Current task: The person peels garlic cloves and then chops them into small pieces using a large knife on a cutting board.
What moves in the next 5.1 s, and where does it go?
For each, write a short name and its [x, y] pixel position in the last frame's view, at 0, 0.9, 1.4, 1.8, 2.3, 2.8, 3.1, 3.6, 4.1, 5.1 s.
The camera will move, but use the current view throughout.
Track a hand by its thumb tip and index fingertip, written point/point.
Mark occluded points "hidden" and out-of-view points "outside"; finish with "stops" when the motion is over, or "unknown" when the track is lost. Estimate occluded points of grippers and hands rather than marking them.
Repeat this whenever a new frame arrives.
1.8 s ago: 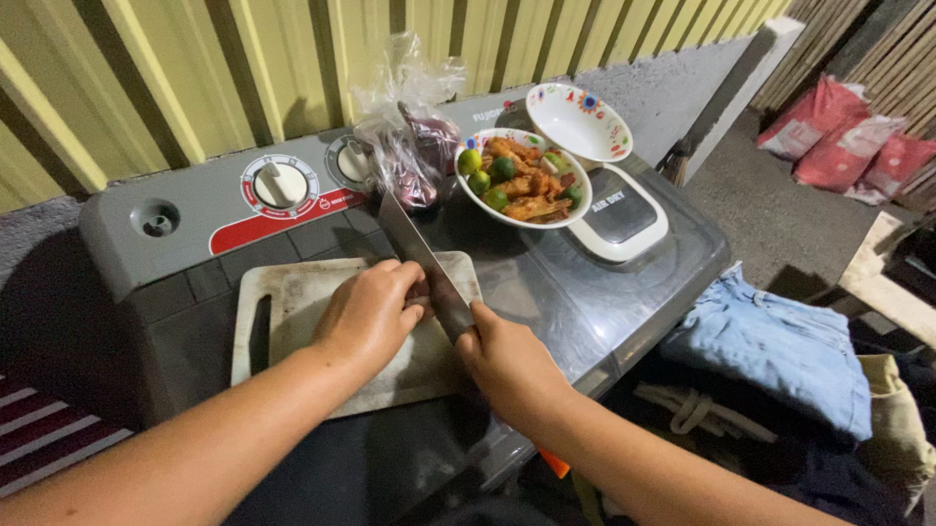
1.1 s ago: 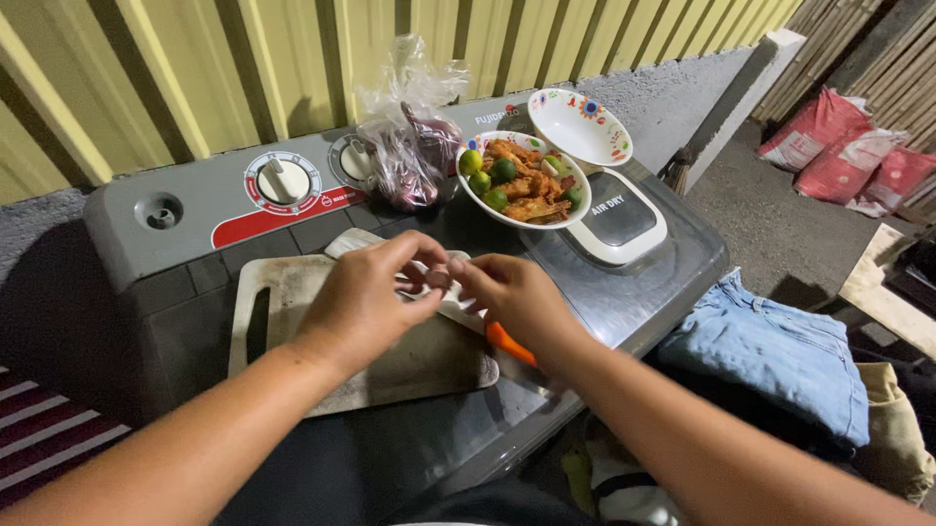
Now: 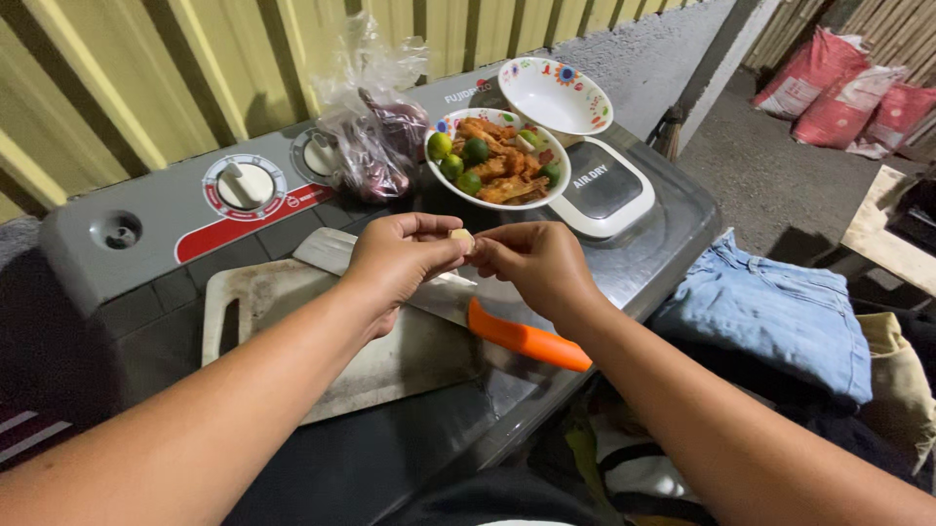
large knife with orange handle: [446, 298] [446, 298] [446, 298] [446, 298] [446, 298] [446, 298] [446, 298] [446, 298] [392, 281] [492, 240]
garlic clove: [462, 240] [499, 217] [485, 233] [469, 232] [457, 222] [463, 243] [465, 232] [430, 244] [357, 300] hidden
garlic clove: hidden hidden hidden hidden hidden hidden hidden [319, 314] [319, 254] [415, 228]
left hand: [463, 242]/[459, 228] [482, 218]/[483, 209] [472, 216]/[477, 228] [460, 230]/[462, 214] [449, 222]/[447, 212] [465, 240]/[462, 210] [461, 231]/[454, 207] [355, 266]/[354, 244] [329, 270]/[310, 264] [409, 231]/[412, 224]
right hand: [476, 242]/[471, 246] [516, 221]/[506, 238] [506, 233]/[499, 244] [509, 241]/[510, 248] [470, 237]/[470, 241] [505, 241]/[519, 248] [509, 259]/[529, 249] [423, 248]/[428, 228] [355, 306]/[362, 284] [491, 267]/[485, 250]

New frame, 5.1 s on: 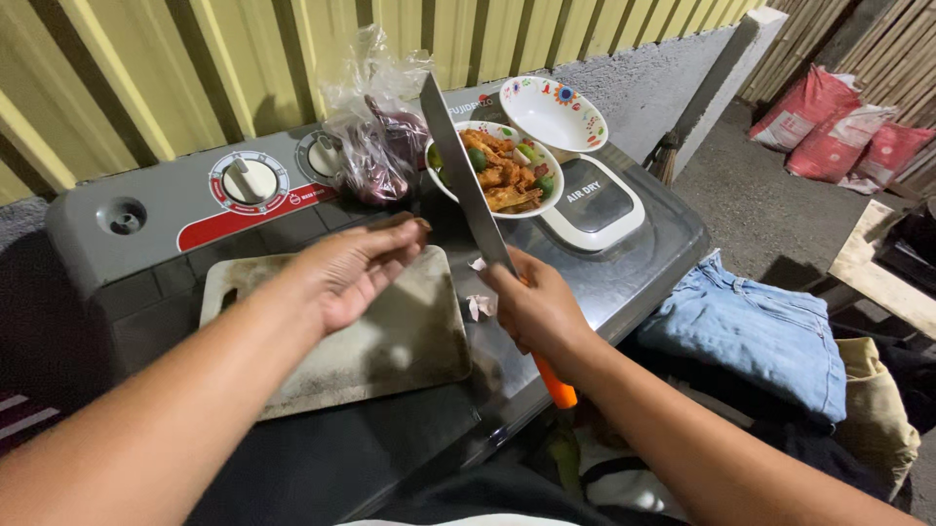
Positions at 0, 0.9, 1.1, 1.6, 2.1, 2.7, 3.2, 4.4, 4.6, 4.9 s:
large knife with orange handle: [490, 245] [472, 221] [482, 214] [491, 229] [480, 236] [456, 204] [467, 204] [494, 222] [506, 219] [513, 220]
garlic clove: [417, 229] [475, 236] [481, 228] [480, 249] [447, 231] [456, 218] [460, 216] [476, 230] stops
left hand: [411, 232]/[414, 227] [467, 235]/[476, 230] [467, 228]/[476, 227] [465, 234]/[475, 246] [438, 226]/[443, 227] [450, 212]/[456, 211] [453, 211]/[457, 209] [479, 238]/[468, 229] [463, 227]/[467, 220] [472, 228]/[476, 225]
right hand: [487, 267]/[482, 254] [494, 237]/[468, 247] [502, 227]/[482, 266] [516, 224]/[510, 292] [497, 248]/[484, 239] [476, 222]/[451, 244] [490, 212]/[471, 258] [513, 213]/[484, 272] [533, 210]/[495, 251] [535, 202]/[507, 266]

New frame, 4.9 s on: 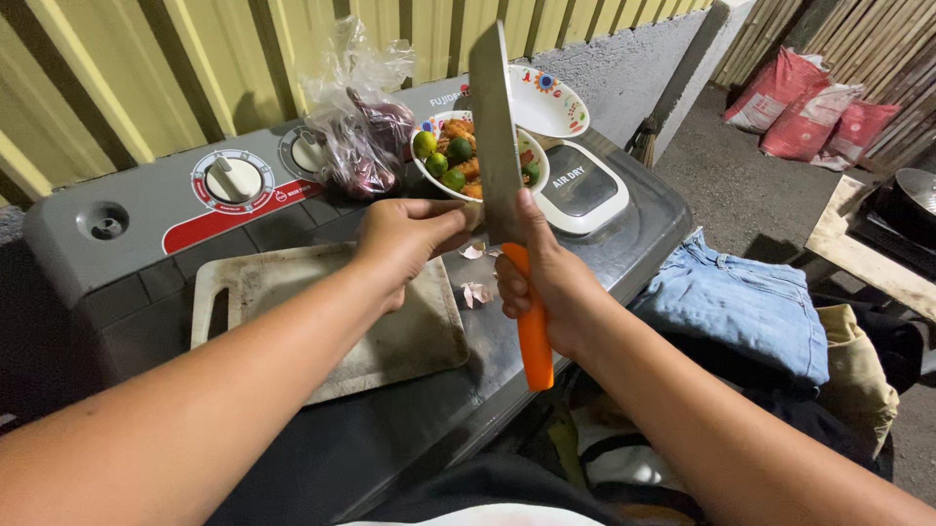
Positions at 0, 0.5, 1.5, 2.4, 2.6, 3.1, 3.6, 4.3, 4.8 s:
large knife with orange handle: [505, 207] [501, 205] [465, 208] [437, 271] [436, 267] [451, 275] [451, 275] [453, 274] [491, 217]
garlic clove: [472, 213] [451, 208] [454, 216] [348, 271] [351, 282] stops
garlic clove: hidden hidden hidden hidden hidden hidden [509, 130] [432, 227] [449, 194]
left hand: [464, 217]/[468, 214] [446, 196]/[464, 214] [444, 218]/[458, 211] [336, 274]/[331, 261] [331, 263]/[309, 255] [453, 194]/[439, 196] [470, 170]/[471, 189] [428, 214]/[431, 215] [435, 193]/[438, 184]
right hand: [528, 188]/[501, 254] [525, 185]/[500, 255] [481, 207]/[459, 247] [435, 288]/[461, 229] [453, 267]/[451, 248] [508, 136]/[518, 131] [507, 139]/[521, 137] [502, 311]/[479, 246] [495, 246]/[486, 237]

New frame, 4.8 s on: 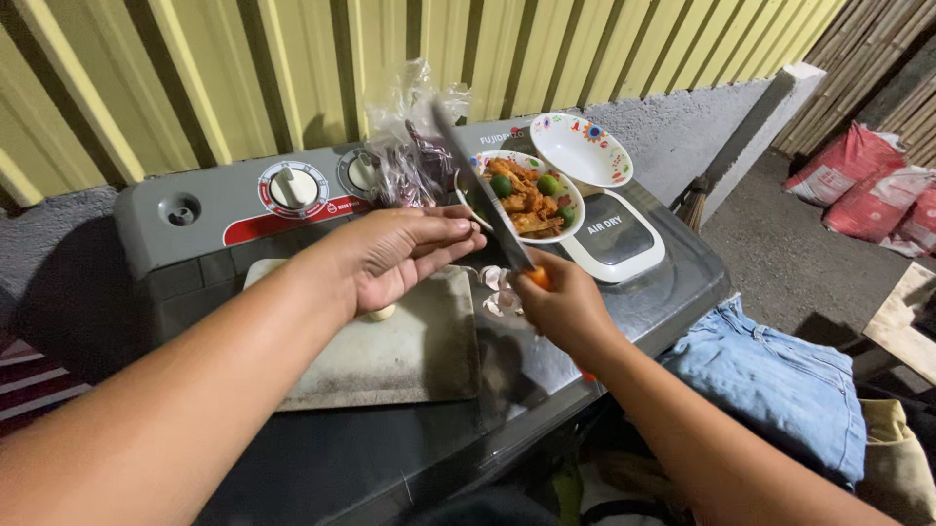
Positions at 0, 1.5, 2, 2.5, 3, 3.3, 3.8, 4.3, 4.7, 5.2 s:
large knife with orange handle: [515, 251] [501, 237] [570, 267] [650, 277] [643, 284] [602, 287] [600, 273] [565, 265] [567, 267] [521, 263]
garlic clove: [475, 225] [494, 244] [560, 280] [634, 288] [625, 294] [580, 300] [545, 282] [531, 284] [513, 287] [474, 248]
left hand: [462, 223]/[466, 215] [502, 243]/[500, 238] [562, 276]/[559, 274] [621, 281]/[625, 284] [616, 277]/[616, 291] [579, 288]/[579, 300] [545, 283]/[558, 283] [525, 267]/[531, 275] [513, 285]/[523, 289] [461, 241]/[469, 242]
right hand: [513, 279]/[507, 270] [514, 242]/[486, 245] [584, 277]/[565, 270] [666, 282]/[639, 336] [657, 292]/[636, 345] [627, 288]/[589, 339] [618, 266]/[594, 323] [582, 261]/[555, 314] [579, 264]/[565, 315] [537, 256]/[511, 287]

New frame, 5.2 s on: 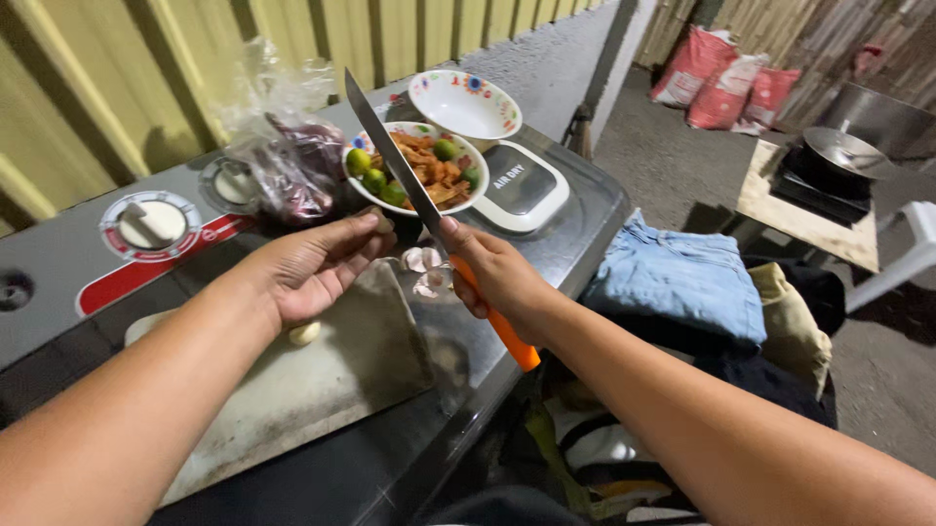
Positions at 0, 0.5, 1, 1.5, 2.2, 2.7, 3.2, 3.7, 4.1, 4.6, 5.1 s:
large knife with orange handle: [436, 228] [390, 230] [400, 226] [412, 218] [418, 212] [385, 220] [389, 219] [431, 199] [404, 216] [395, 206] [410, 222]
garlic clove: [383, 225] [373, 234] [379, 236] [367, 231] [336, 232] [359, 228] [356, 215] [354, 201] [333, 211] [349, 212] [297, 209]
left hand: [367, 221]/[376, 219] [375, 228]/[382, 223] [367, 233]/[383, 227] [367, 220]/[383, 220] [354, 224]/[368, 229] [373, 233]/[366, 217] [382, 223]/[373, 210] [366, 208]/[373, 199] [345, 213]/[359, 210] [368, 217]/[371, 205] [315, 207]/[328, 202]
right hand: [447, 217]/[431, 256] [401, 235]/[386, 219] [412, 224]/[413, 275] [426, 210]/[409, 261] [432, 210]/[412, 253] [396, 225]/[385, 224] [388, 229]/[390, 211] [447, 177]/[431, 227] [411, 211]/[407, 250] [409, 187]/[417, 253] [419, 218]/[409, 205]

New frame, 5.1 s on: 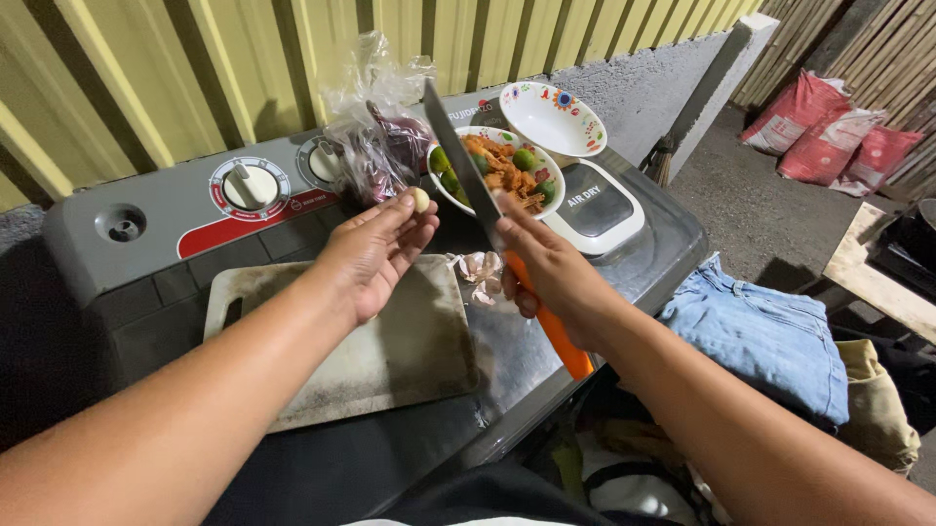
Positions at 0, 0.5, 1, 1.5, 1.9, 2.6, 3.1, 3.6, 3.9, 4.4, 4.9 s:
large knife with orange handle: [496, 228] [500, 247] [496, 264] [499, 266] [431, 306] [441, 318] [444, 317] [439, 321] [421, 321] [426, 319] [422, 310]
garlic clove: [368, 312] [368, 312] [368, 312] [369, 313] [327, 313] hidden hidden hidden hidden hidden hidden
garlic clove: [418, 199] [409, 289] [397, 292] [362, 292] [362, 292] [345, 289] [351, 290] [344, 288] [341, 294] [329, 293] [329, 289]
left hand: [408, 200]/[420, 197] [410, 293]/[408, 277] [402, 288]/[398, 278] [376, 314]/[362, 297] [317, 320]/[328, 299] [375, 297]/[369, 280] [372, 298]/[367, 281] [361, 294]/[358, 279] [364, 300]/[361, 284] [349, 295]/[351, 283] [354, 295]/[354, 284]
right hand: [506, 226]/[497, 212] [494, 270]/[500, 219] [496, 278]/[503, 230] [491, 272]/[495, 281] [432, 317]/[449, 329] [442, 322]/[455, 337] [453, 322]/[470, 336] [440, 329]/[454, 336] [421, 331]/[437, 333] [428, 330]/[444, 340] [428, 323]/[438, 330]

